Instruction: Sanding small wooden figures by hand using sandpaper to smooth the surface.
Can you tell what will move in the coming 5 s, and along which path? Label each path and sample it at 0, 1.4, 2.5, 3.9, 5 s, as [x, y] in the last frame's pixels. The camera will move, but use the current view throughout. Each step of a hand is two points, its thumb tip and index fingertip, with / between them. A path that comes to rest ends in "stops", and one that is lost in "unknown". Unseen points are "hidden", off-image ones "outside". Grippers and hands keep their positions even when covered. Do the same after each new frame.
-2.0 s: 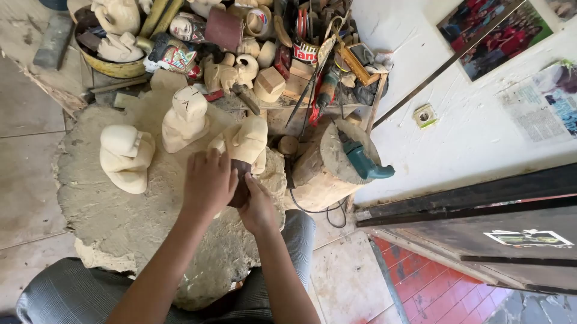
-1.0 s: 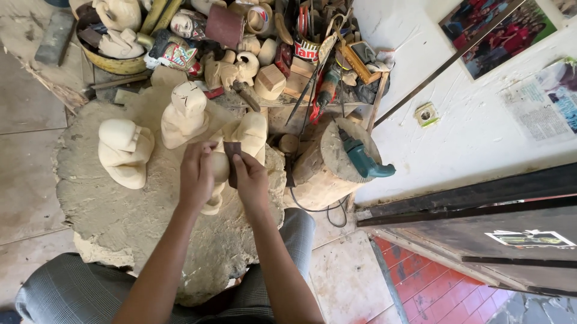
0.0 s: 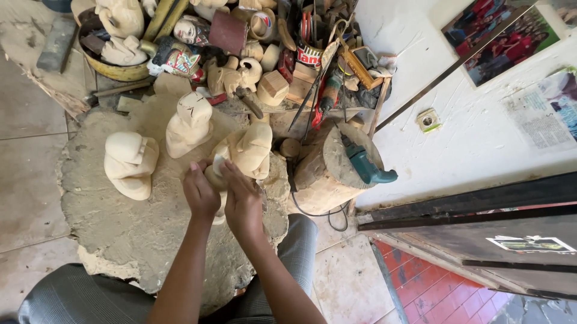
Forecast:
dark brown sandpaper piece: [220, 166] [213, 173] [213, 164] [227, 176] [215, 160]
right hand: [232, 181]/[220, 168] [226, 190]/[213, 179] [223, 175]/[215, 165] [238, 190]/[226, 178] [225, 172]/[216, 165]

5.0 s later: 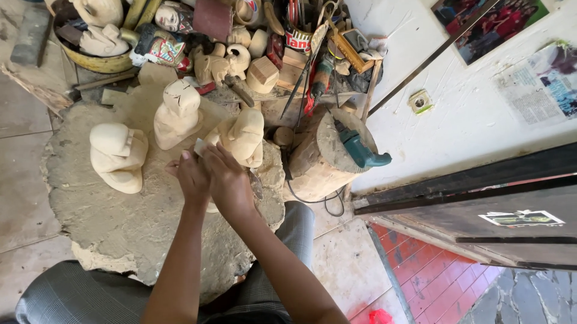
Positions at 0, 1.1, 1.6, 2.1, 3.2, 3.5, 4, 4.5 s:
pale carved wooden figure: [209, 177] [212, 180] [216, 179] [222, 174] [221, 178] [204, 178] [204, 176] [206, 165]
dark brown sandpaper piece: [201, 148] [205, 162] [215, 162] [241, 171] [235, 178] [230, 184] [235, 186] [227, 174]
left hand: [190, 154]/[209, 160] [191, 153]/[209, 155] [192, 150]/[215, 156] [216, 147]/[217, 160] [212, 149]/[222, 145] [209, 132]/[222, 149] [211, 176]/[202, 141] [214, 160]/[201, 134]
right hand: [212, 160]/[203, 153] [221, 175]/[208, 168] [232, 176]/[217, 165] [246, 161]/[243, 157] [244, 172]/[238, 169] [240, 178]/[235, 175] [246, 180]/[240, 177] [234, 169]/[228, 162]

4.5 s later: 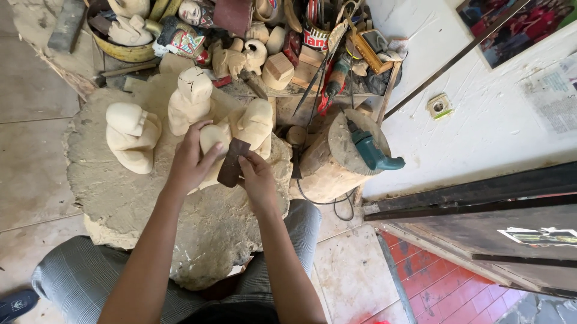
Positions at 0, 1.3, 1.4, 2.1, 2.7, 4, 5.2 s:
dark brown sandpaper piece: [234, 163] [227, 150] [225, 146] [221, 146] [222, 148] [220, 146] [222, 138]
left hand: [221, 146]/[211, 121] [208, 140]/[217, 143] [210, 140]/[218, 142] [209, 140]/[218, 141] [213, 143]/[218, 142] [209, 143]/[219, 145] [214, 144]/[218, 140]
right hand: [240, 158]/[235, 151] [228, 160]/[227, 148] [227, 154]/[225, 142] [227, 160]/[223, 144] [226, 164]/[224, 148] [224, 164]/[224, 148] [223, 146]/[223, 140]

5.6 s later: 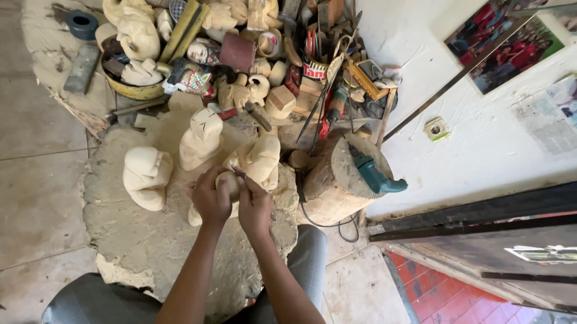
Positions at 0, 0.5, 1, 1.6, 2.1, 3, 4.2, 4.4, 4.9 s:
dark brown sandpaper piece: [238, 172] [237, 172] [238, 174] [233, 184] [230, 184] [233, 176] [245, 206] [254, 205] [261, 208]
left hand: [225, 177]/[230, 174] [223, 177]/[230, 172] [221, 178]/[231, 172] [220, 178]/[230, 172] [220, 177]/[229, 170] [220, 176]/[228, 171] [221, 174]/[228, 171] [233, 176]/[230, 172] [240, 203]/[244, 181]
right hand: [240, 179]/[237, 171] [239, 179]/[238, 171] [241, 182]/[242, 173] [240, 199]/[234, 184] [237, 198]/[232, 184] [243, 190]/[235, 176] [252, 209]/[249, 206] [267, 204]/[263, 200] [274, 201]/[270, 197]

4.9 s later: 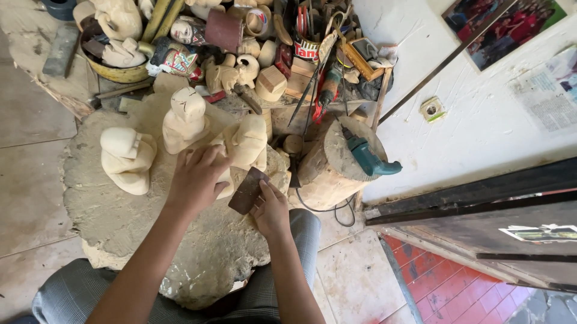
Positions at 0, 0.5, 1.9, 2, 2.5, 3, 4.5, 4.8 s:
pale carved wooden figure: [219, 178] [216, 178] [217, 173] [217, 174] [216, 161] [203, 183] [203, 189] [192, 190]
dark brown sandpaper piece: [248, 190] [246, 201] [243, 186] [243, 181] [238, 180] [235, 191] [223, 184] [220, 190]
left hand: [225, 185]/[229, 163] [234, 176]/[229, 151] [232, 163]/[225, 149] [234, 167]/[224, 149] [238, 156]/[218, 141] [207, 147]/[192, 150] [191, 169]/[193, 166] [173, 170]/[180, 169]
right hand: [261, 183]/[257, 179] [246, 203]/[257, 187] [246, 183]/[247, 182] [244, 178]/[246, 173] [234, 190]/[229, 176] [230, 192]/[227, 179] [229, 194]/[222, 180] [225, 205]/[219, 190]

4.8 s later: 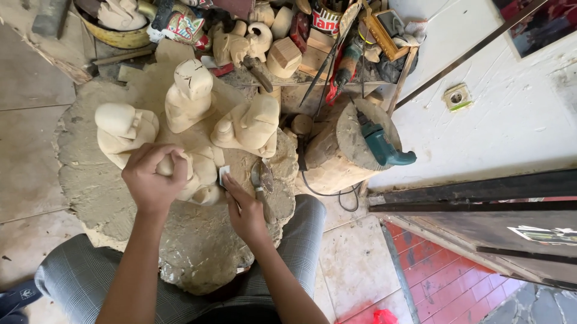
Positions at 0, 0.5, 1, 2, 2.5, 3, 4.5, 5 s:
pale carved wooden figure: [194, 176] [191, 183] [179, 191] [172, 189] [175, 187] [174, 187] [173, 185] [175, 190]
dark brown sandpaper piece: [225, 176] [239, 183] [229, 188] [209, 170] [213, 179] [206, 150] [210, 146] [215, 164]
left hand: [174, 153]/[181, 152] [160, 172]/[168, 165] [195, 173]/[185, 173] [195, 165]/[189, 172] [195, 164]/[190, 170] [194, 162]/[188, 167] [191, 161]/[192, 169] [193, 165]/[193, 172]
right hand: [228, 193]/[222, 177] [234, 194]/[241, 186] [224, 202]/[224, 184] [216, 179]/[212, 165] [220, 189]/[214, 179] [213, 157]/[209, 144] [214, 157]/[210, 148] [222, 173]/[217, 159]

